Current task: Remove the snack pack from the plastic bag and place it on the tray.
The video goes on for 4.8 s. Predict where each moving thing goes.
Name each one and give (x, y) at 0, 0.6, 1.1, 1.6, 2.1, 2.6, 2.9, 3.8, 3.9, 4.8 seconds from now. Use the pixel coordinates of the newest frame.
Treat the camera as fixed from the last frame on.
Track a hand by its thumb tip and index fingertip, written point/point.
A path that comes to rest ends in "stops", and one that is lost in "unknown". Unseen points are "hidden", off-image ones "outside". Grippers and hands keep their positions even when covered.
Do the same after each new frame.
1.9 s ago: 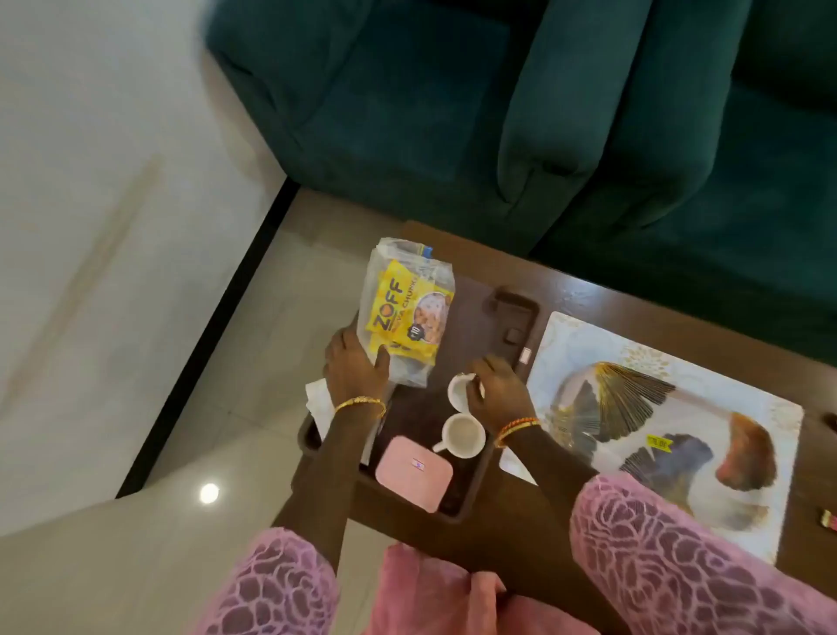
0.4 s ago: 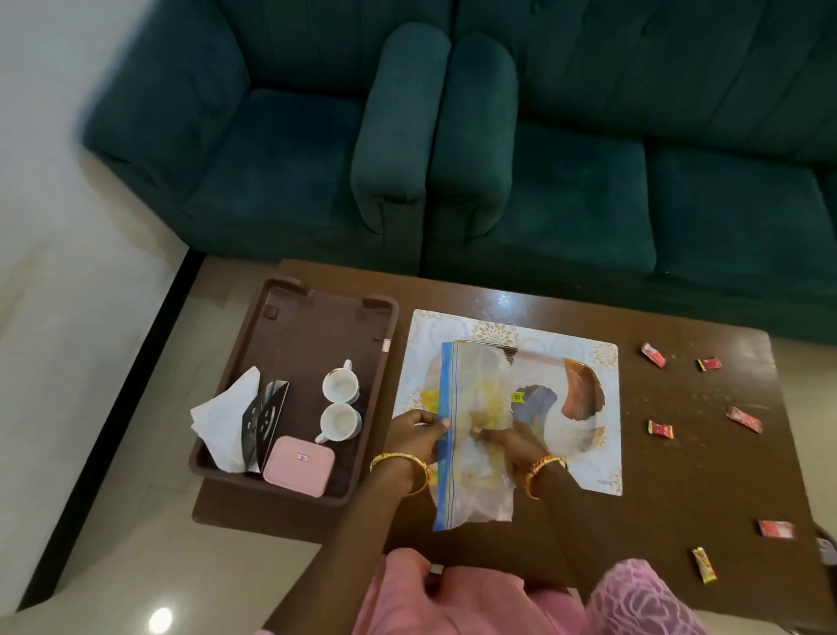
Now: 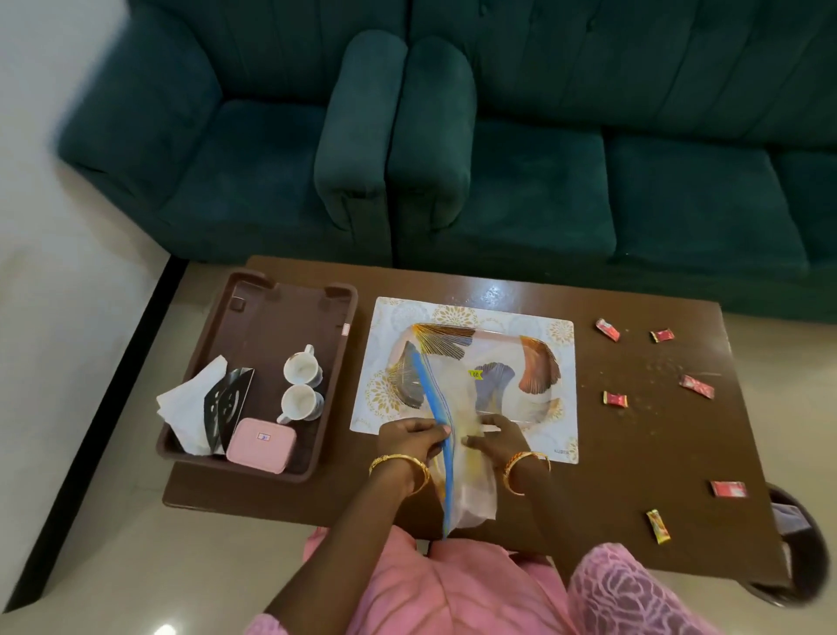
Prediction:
clear zip bag with blue seal: (458, 439) (469, 455) (478, 466) (467, 465) (472, 468) (467, 469) (454, 474) (496, 448) (480, 478) (484, 479)
yellow ZOFF snack pack: hidden hidden (469, 440) (455, 464) (445, 457) (444, 460) (435, 469) (442, 472) (448, 467) (569, 347)
left hand: (451, 435)/(446, 431) (469, 440)/(465, 439) (400, 454)/(396, 441) (401, 464)/(398, 446) (395, 481)/(389, 460) (396, 469)/(396, 474) (389, 470)/(400, 486) (402, 485)/(412, 486) (405, 483)/(399, 485) (435, 451)/(432, 451)
right hand: (461, 440)/(474, 423) (467, 445)/(468, 442) (567, 437)/(566, 436) (530, 462)/(533, 454) (438, 484)/(444, 463) (426, 470)/(447, 452) (441, 464)/(439, 456) (505, 510)/(483, 515) (509, 482)/(500, 460) (579, 344)/(584, 334)

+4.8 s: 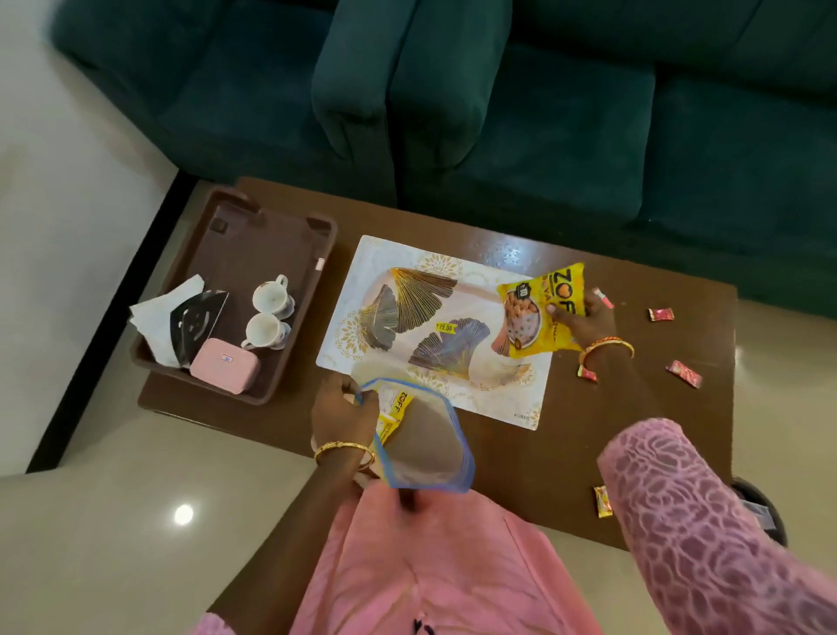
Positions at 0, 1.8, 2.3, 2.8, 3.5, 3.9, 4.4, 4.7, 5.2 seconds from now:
clear zip bag with blue seal: (412, 429) (402, 415) (379, 429) (371, 447) (365, 427) (383, 420) (411, 403) (417, 410) (410, 412)
yellow ZOFF snack pack: (543, 312) (514, 309) stops
yellow ZOFF snack pack: (392, 415) (373, 403) (354, 420) (336, 435) (390, 423) (494, 372) (514, 373) (495, 366) (487, 361)
left hand: (370, 395)/(364, 395) (344, 390)/(341, 410) (344, 413)/(339, 430) (318, 414)/(317, 397) (328, 393)/(328, 413) (341, 394)/(347, 395) (377, 384)/(376, 376) (382, 397)/(380, 386) (375, 404)/(369, 393)
right hand: (547, 310)/(559, 299) (393, 425)/(391, 423) unknown

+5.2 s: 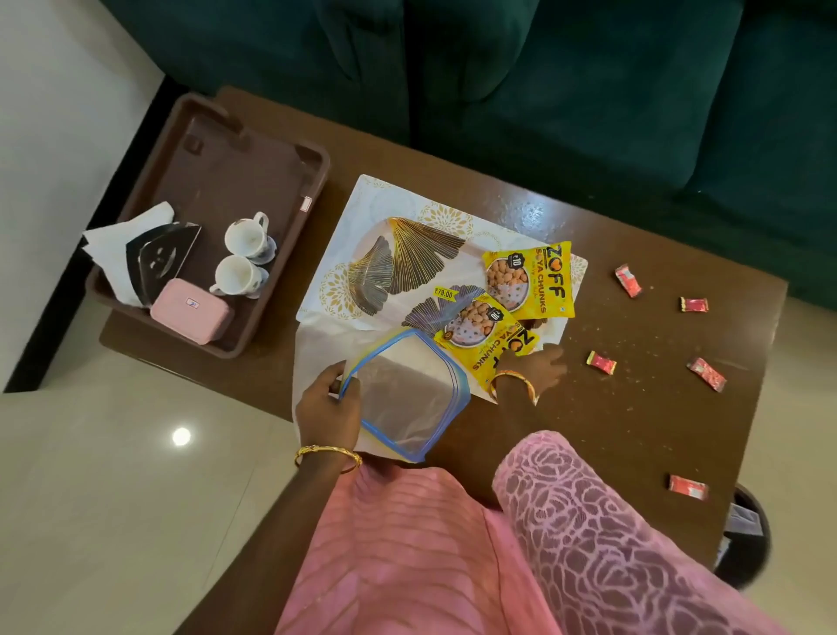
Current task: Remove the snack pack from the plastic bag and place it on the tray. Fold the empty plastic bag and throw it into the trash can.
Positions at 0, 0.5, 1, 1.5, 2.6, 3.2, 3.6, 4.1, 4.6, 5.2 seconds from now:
clear zip bag with blue seal: (390, 390) (389, 387) (384, 371) (367, 316) (359, 389) (329, 417) (329, 413) (302, 393) (322, 405) (303, 415)
left hand: (350, 378)/(345, 363) (354, 374)/(349, 360) (322, 364)/(328, 367) (207, 309)/(244, 313) (278, 337)/(294, 344) (273, 410)/(275, 360) (315, 388)/(327, 365) (289, 362)/(287, 356) (288, 400)/(314, 367) (296, 424)/(313, 332)
right hand: (504, 346)/(536, 340) (454, 352)/(463, 316) (401, 465)/(437, 376) (430, 366)/(408, 364) (472, 392)/(472, 389) (399, 425)/(417, 413) (387, 377)/(470, 335) (338, 380)/(404, 351) (384, 394)/(391, 379) (302, 437)/(376, 362)

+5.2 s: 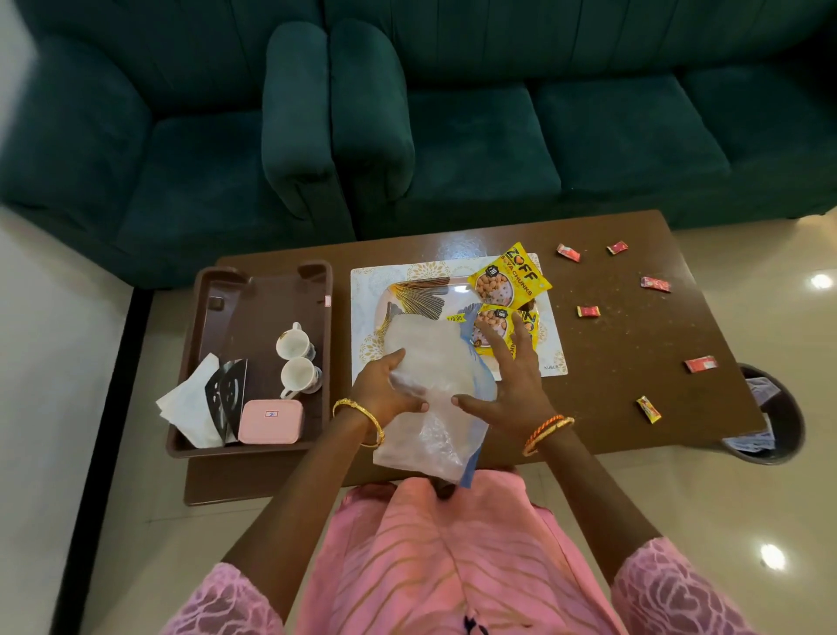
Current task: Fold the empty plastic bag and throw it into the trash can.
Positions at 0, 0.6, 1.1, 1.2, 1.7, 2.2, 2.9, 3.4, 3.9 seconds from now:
clear zip bag with blue seal: (434, 397) (460, 390) (547, 361) (569, 361) (740, 369) (788, 398) (742, 412) stops
left hand: (431, 410)/(402, 353) (445, 387)/(439, 363) (539, 379)/(528, 373) (565, 367)/(545, 365) (722, 365)/(709, 361) (774, 389)/(758, 379) (727, 404)/(715, 404) (762, 372)/(768, 358) (607, 364)/(606, 333)
right hand: (446, 404)/(469, 325) (487, 393)/(493, 372) (568, 366)/(575, 348) (592, 369)/(599, 350) (763, 370)/(758, 366) (789, 408)/(784, 419) (751, 415)/(759, 430) (805, 389)/(809, 396) (662, 374)/(678, 361)

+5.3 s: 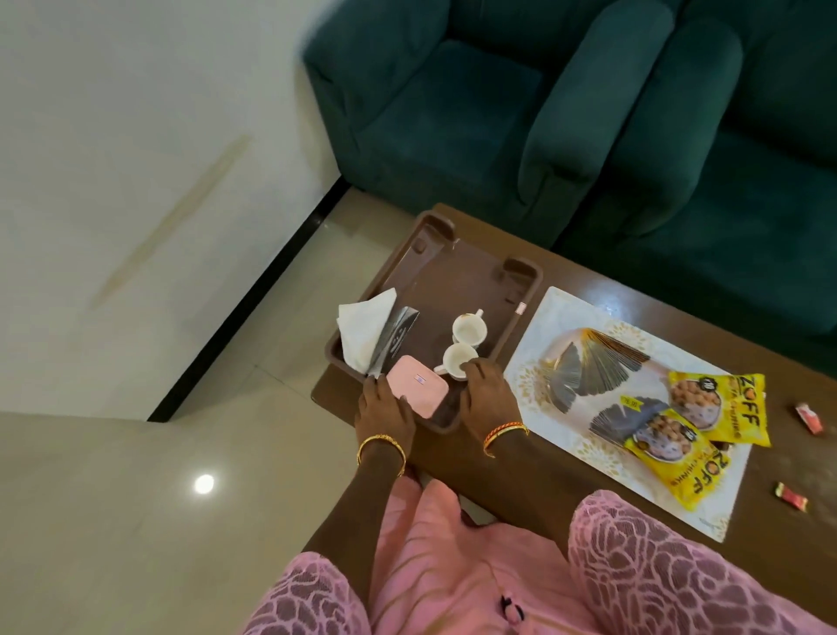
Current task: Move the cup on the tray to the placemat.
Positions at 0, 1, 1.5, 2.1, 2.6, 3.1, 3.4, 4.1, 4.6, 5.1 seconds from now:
small white cup: (469, 329) (469, 329) (469, 329) (470, 331) (501, 333) (586, 397) (598, 396) (625, 401) (665, 390) (664, 393)
small white cup: (459, 359) (459, 359) (460, 361) (461, 363) (559, 384) (639, 425) (636, 426) (652, 427) stops
left hand: (399, 399)/(380, 378) (359, 361)/(347, 349) (401, 326)/(401, 319) (461, 328)/(452, 338) (489, 329)/(483, 343) (575, 390)/(571, 402) (588, 387)/(584, 399) (615, 391)/(612, 403) (653, 398)/(634, 395) (643, 427)/(633, 415)
right hand: (465, 388)/(464, 366) (395, 336)/(390, 311) (443, 323)/(451, 309) (477, 359)/(479, 363) (568, 385)/(569, 390) (651, 424)/(650, 425) (650, 424)/(645, 414) (667, 410)/(668, 398) (686, 393)/(687, 389) (685, 395)/(685, 393)

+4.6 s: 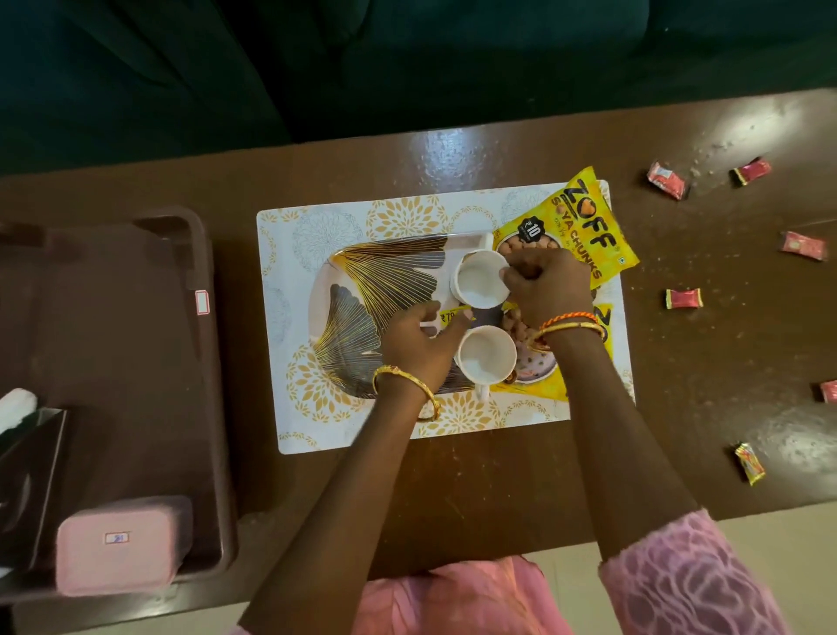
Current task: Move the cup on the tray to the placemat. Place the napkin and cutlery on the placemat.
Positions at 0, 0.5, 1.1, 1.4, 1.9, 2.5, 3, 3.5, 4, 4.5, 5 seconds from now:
yellow ZOFF snack pack: (549, 354) (549, 354) (559, 337) (564, 339) (564, 339) (564, 339) hidden hidden hidden hidden hidden
small white cup: (487, 355) (491, 346) (491, 350) (491, 351) (501, 345) (511, 337) (511, 337) hidden hidden hidden hidden
white paper napkin: (16, 408) (16, 408) (16, 408) (16, 408) (16, 408) (16, 408) (16, 408) outside outside outside outside
left hand: (467, 311)/(449, 311) (479, 353)/(463, 338) (484, 359)/(466, 344) (487, 356)/(463, 349) (392, 384)/(391, 371) (129, 490)/(124, 467) outside (27, 539)/outside (38, 568)/outside (21, 562)/outside outside
right hand: (507, 268)/(508, 257) (508, 271)/(508, 263) (571, 352)/(611, 337) (598, 352)/(634, 348) (468, 332)/(460, 331) (160, 398)/(168, 398) outside outside outside outside outside

